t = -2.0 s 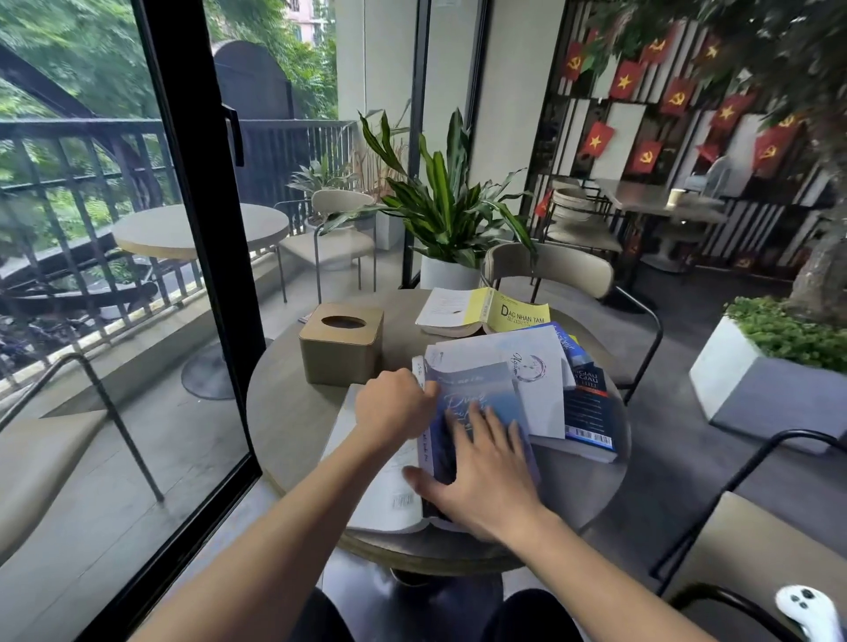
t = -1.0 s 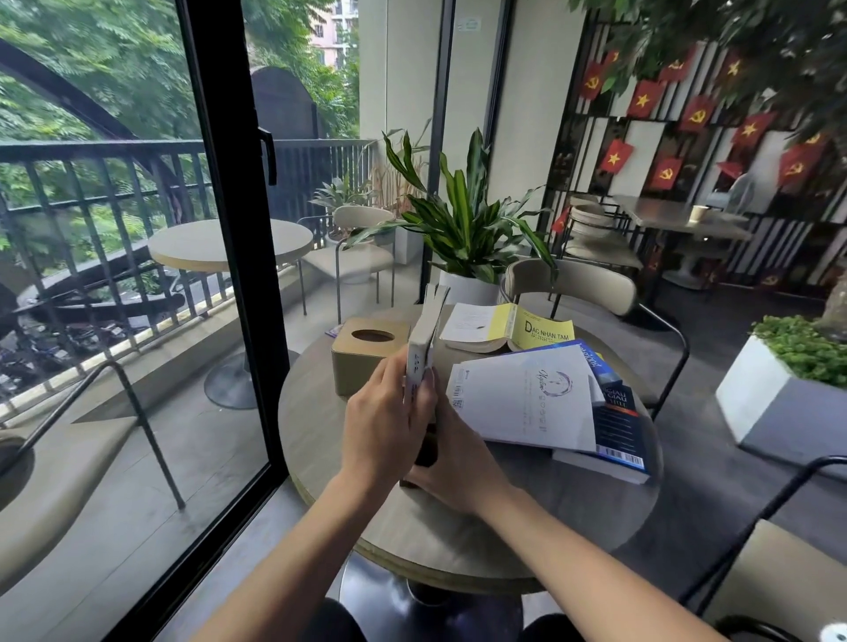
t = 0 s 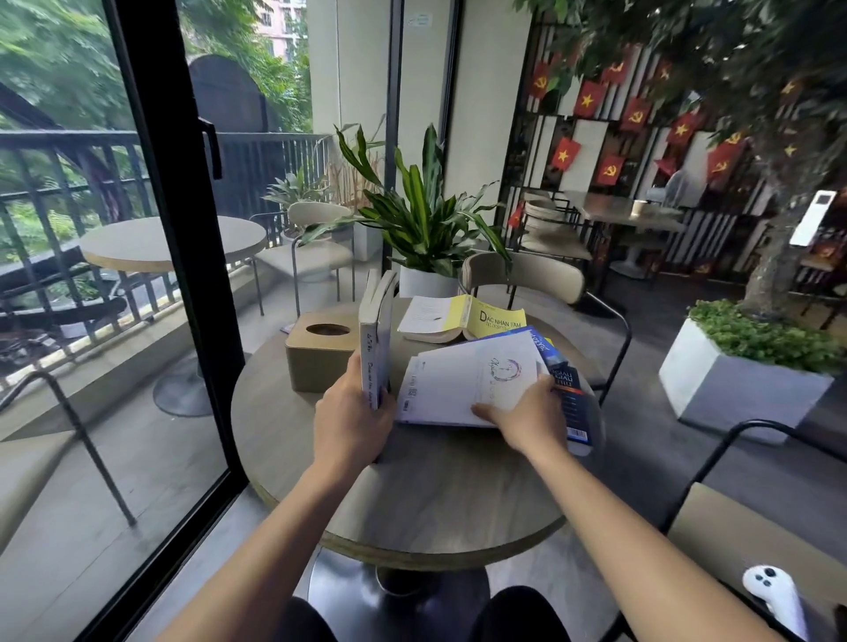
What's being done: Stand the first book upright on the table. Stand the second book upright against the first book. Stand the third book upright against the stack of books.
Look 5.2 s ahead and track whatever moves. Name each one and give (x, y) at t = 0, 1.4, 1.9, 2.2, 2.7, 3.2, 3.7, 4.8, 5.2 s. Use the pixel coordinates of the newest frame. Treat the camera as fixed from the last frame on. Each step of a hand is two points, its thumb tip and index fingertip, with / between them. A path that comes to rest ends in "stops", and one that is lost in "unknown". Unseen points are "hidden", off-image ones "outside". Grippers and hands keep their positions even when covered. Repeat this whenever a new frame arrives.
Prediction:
book with blue-grey front and white back: (376, 351) (394, 344) (398, 342) (397, 341) (398, 338) (404, 339) (407, 334) stops
white book with round emblem: (474, 381) (397, 313) (413, 325) (420, 325) (414, 322) (417, 318) (422, 306) (426, 315) (427, 312)
white book with pale blue circle: (542, 368) (542, 368) (542, 368) (480, 360) (473, 357) (437, 327) (433, 321) (429, 330) (430, 328)
bright blue book: (549, 352) (549, 352) (549, 352) (549, 352) (549, 352) (549, 352) (549, 352) (489, 357) (485, 355)
left hand: (380, 391)/(367, 355) (423, 382)/(390, 333) (410, 385)/(391, 335) (412, 384)/(391, 337) (413, 381)/(389, 336) (453, 386)/(394, 326) (454, 385)/(400, 331) (432, 385)/(401, 342) (434, 381)/(404, 336)
right hand: (473, 406)/(537, 383) (384, 330)/(398, 275) (461, 337)/(495, 300) (481, 366)/(525, 334) (506, 354)/(528, 344) (453, 288)/(443, 299) (393, 321)/(421, 260) (501, 346)/(536, 325) (494, 358)/(548, 348)

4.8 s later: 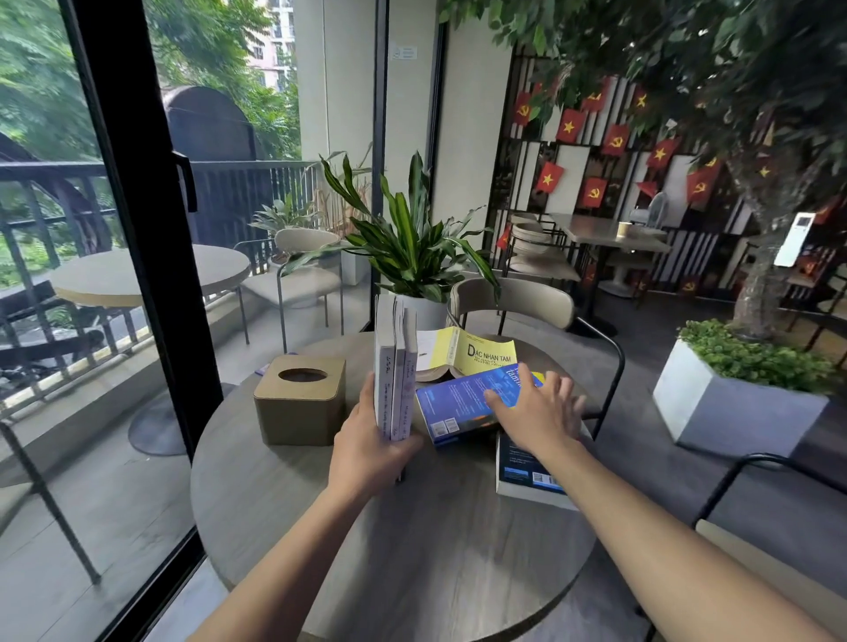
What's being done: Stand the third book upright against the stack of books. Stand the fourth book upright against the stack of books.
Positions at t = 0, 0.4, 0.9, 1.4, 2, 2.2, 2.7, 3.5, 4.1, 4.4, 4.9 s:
book with blue-grey front and white back: (385, 377) (386, 376) (385, 376) (383, 375) (400, 367) stops
white book with round emblem: (398, 377) (399, 376) (398, 376) (399, 377) (413, 366) stops
white book with pale blue circle: (409, 380) (410, 378) (407, 378) (407, 376) (421, 353) (420, 348) (419, 343) (419, 332) (419, 331) (418, 332) (425, 339)
bright blue book: (476, 401) (472, 398) (453, 380) (426, 384) (434, 366) (432, 360) (431, 356) stops
pale yellow and white book: (459, 353) (459, 353) (459, 353) (459, 353) (459, 353) (459, 353) (461, 333) (459, 335) (454, 324) (446, 302) (466, 330)
left hand: (415, 436)/(382, 387) (417, 432)/(384, 381) (419, 428)/(391, 395) (451, 425)/(379, 366) (445, 414)/(392, 364) (440, 415)/(394, 364) (435, 410)/(383, 368) (434, 410)/(390, 370) (437, 409)/(390, 363) stops
right hand: (489, 389)/(525, 364) (482, 401)/(539, 387) (476, 325)/(483, 315) (384, 355)/(419, 293) (392, 357)/(417, 312) (393, 355)/(415, 311) (455, 368)/(473, 327) (451, 349)/(456, 349) (456, 352)/(459, 345) (467, 328)/(476, 322) (466, 382)/(488, 368)

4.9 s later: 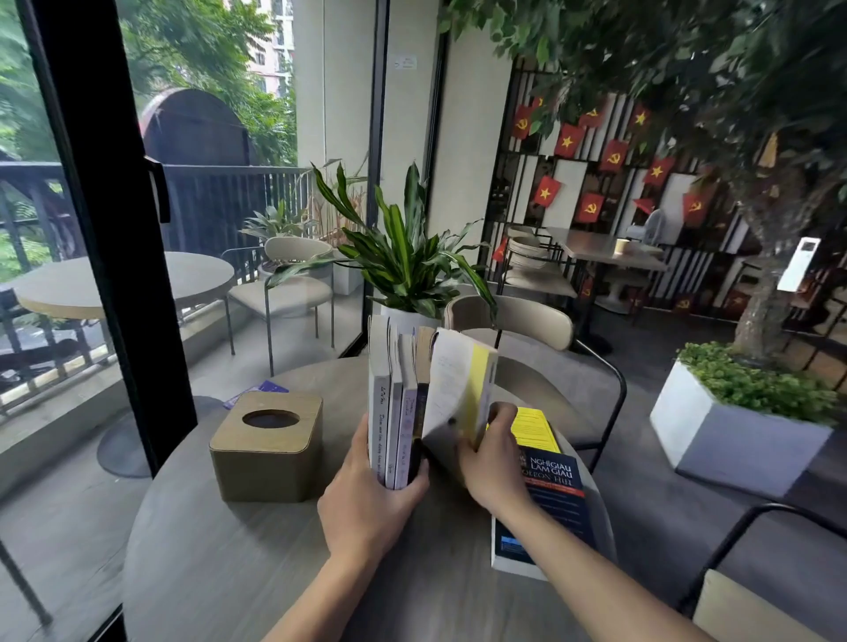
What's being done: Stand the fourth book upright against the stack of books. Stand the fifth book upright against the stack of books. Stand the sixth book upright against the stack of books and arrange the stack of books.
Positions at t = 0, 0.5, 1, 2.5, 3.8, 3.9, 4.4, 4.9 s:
book with blue-grey front and white back: (380, 408) (385, 410) (376, 415) (375, 421) (343, 416) stops
white book with round emblem: (394, 410) (400, 411) (390, 415) (389, 424) (358, 419) stops
white book with pale blue circle: (408, 413) (411, 414) (401, 419) (401, 427) (372, 422) stops
bright blue book: (422, 404) (426, 414) (416, 419) (414, 428) (387, 422) stops
pale yellow and white book: (459, 394) (444, 418) (430, 424) (433, 439) (402, 431) stops
dark navy book: (543, 506) (543, 506) (543, 506) (488, 432) (418, 441) stops
bright yellow book: (532, 432) (532, 432) (532, 432) (532, 432) (532, 432) (532, 432) (520, 451) (499, 435)
left hand: (428, 462)/(375, 415) (471, 421)/(395, 346) (449, 428)/(378, 359) (446, 423)/(376, 363) (414, 486)/(354, 410) (414, 495)/(348, 418) (416, 500)/(349, 423) (415, 501)/(344, 422)
right hand: (458, 429)/(483, 414) (418, 492)/(423, 426) (371, 501)/(400, 424) (496, 441)/(514, 442) (391, 533)/(399, 433) (412, 522)/(413, 418) (482, 469)/(554, 444) (519, 444)/(533, 446)

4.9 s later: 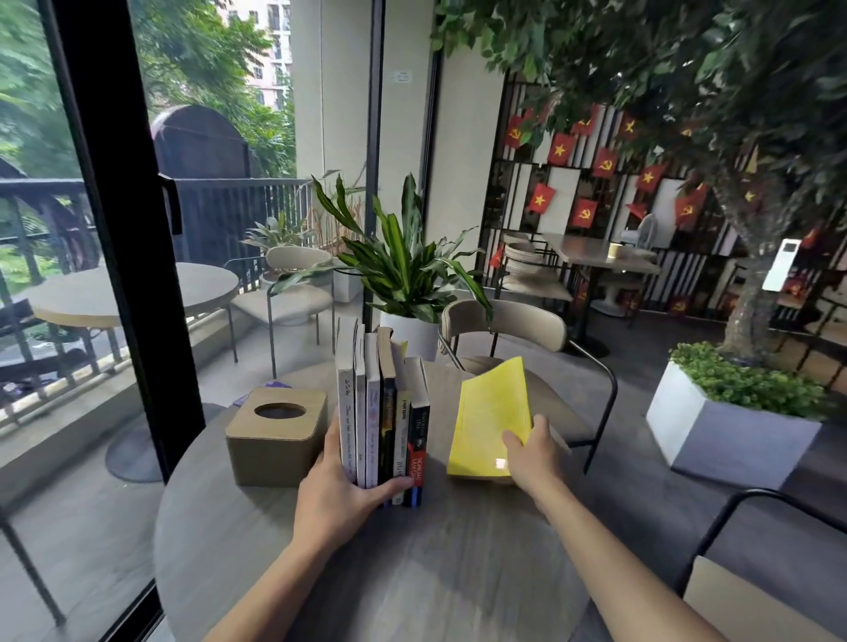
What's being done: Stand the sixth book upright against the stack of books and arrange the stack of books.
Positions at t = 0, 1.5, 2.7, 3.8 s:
bright yellow book: (490, 421) (419, 405) stops
tan tissue box: (278, 434) (278, 434) (297, 442) (295, 442)
left hand: (414, 479)/(349, 412) (388, 457)/(346, 378) (398, 465)/(364, 392) (397, 469)/(361, 388)
right hand: (510, 431)/(523, 433) (372, 497)/(409, 421) (382, 493)/(401, 410) (378, 494)/(400, 413)

